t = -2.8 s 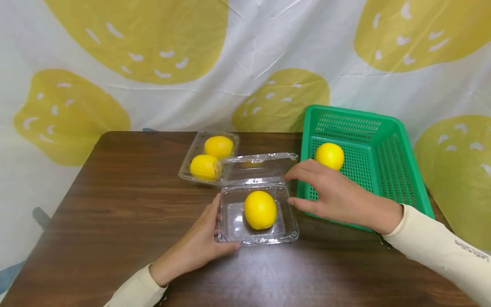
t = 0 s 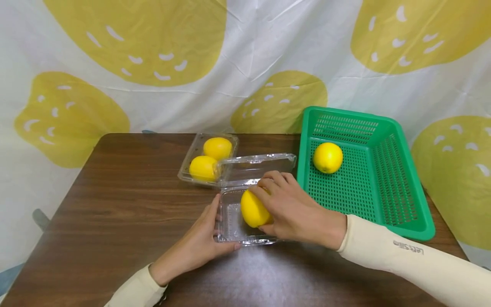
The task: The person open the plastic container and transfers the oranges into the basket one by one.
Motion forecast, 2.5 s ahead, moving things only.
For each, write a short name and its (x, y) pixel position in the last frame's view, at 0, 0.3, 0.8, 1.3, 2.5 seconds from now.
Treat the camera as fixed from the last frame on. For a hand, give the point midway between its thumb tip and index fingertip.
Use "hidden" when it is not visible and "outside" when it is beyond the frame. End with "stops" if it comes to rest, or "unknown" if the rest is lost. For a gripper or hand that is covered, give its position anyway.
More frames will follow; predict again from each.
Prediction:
yellow citrus fruit: (256, 208) (257, 207) (266, 202) (285, 191) (310, 174)
right hand: (257, 207) (258, 207) (267, 201) (286, 193) (307, 174)

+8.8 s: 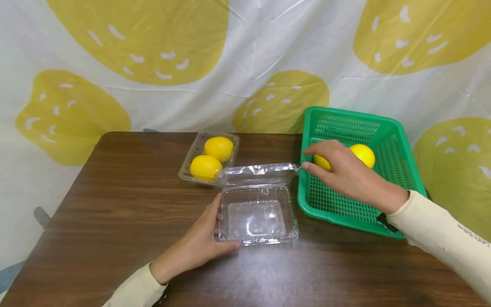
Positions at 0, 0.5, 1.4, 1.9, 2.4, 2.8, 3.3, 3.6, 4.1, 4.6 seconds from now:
open clear plastic clamshell container: (258, 205) (258, 205) (257, 206) (258, 203) (257, 205) (257, 205) (256, 204) (256, 204) (255, 208) (248, 213)
left hand: (234, 213) (234, 213) (234, 213) (234, 213) (234, 213) (234, 213) (234, 213) (234, 213) (234, 216) (229, 222)
right hand: (302, 161) (299, 163) (304, 165) (290, 188) (279, 206) (279, 212) (287, 205) (289, 206) (288, 211) (283, 216)

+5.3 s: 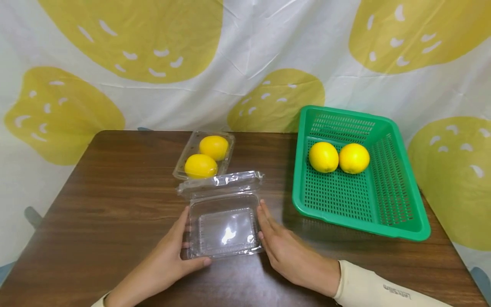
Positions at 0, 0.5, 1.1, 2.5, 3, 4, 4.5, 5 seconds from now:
open clear plastic clamshell container: (224, 216) (213, 218) (192, 219) (146, 216) (137, 214) (127, 190) (129, 177) (129, 177)
left hand: (205, 226) (196, 230) (179, 233) (138, 235) (129, 234) (116, 224) (126, 237) (155, 230)
right hand: (260, 217) (251, 216) (234, 214) (196, 207) (187, 204) (182, 192) (197, 203) (213, 206)

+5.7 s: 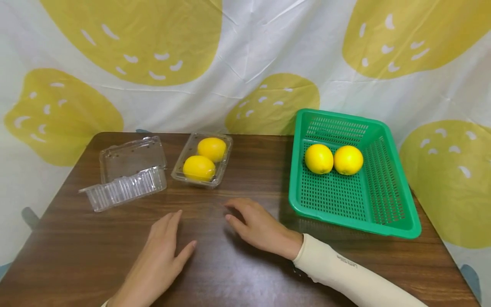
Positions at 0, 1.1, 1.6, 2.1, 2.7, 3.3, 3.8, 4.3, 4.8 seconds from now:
closed clear container with two yellow fruits: (204, 159) (204, 159) (204, 159) (205, 158) (205, 159) (206, 161) (212, 167) (223, 175) (232, 185)
left hand: (194, 222) (223, 200) (222, 176) (221, 168) (218, 166) (219, 169) (222, 176) (230, 186) (235, 198)
right hand: (229, 207) (254, 209) (256, 210) (256, 211) (256, 210) (257, 211) (258, 210) (260, 207) (266, 203)

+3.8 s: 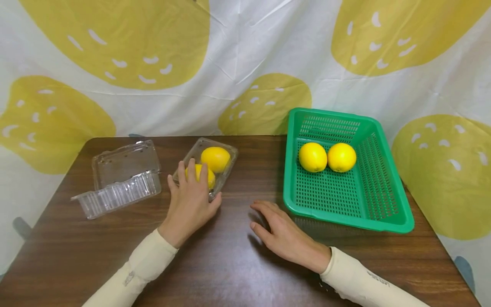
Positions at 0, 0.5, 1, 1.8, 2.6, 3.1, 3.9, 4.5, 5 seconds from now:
closed clear container with two yellow fruits: (206, 169) (218, 176) (227, 187) (235, 204) (239, 210) stops
left hand: (217, 178) (225, 188) (231, 199) (229, 215) (231, 220) (245, 215) (266, 215) (273, 215) (273, 214)
right hand: (253, 210) (255, 208) (262, 203) (267, 201) (267, 209) (268, 210) (271, 213) stops

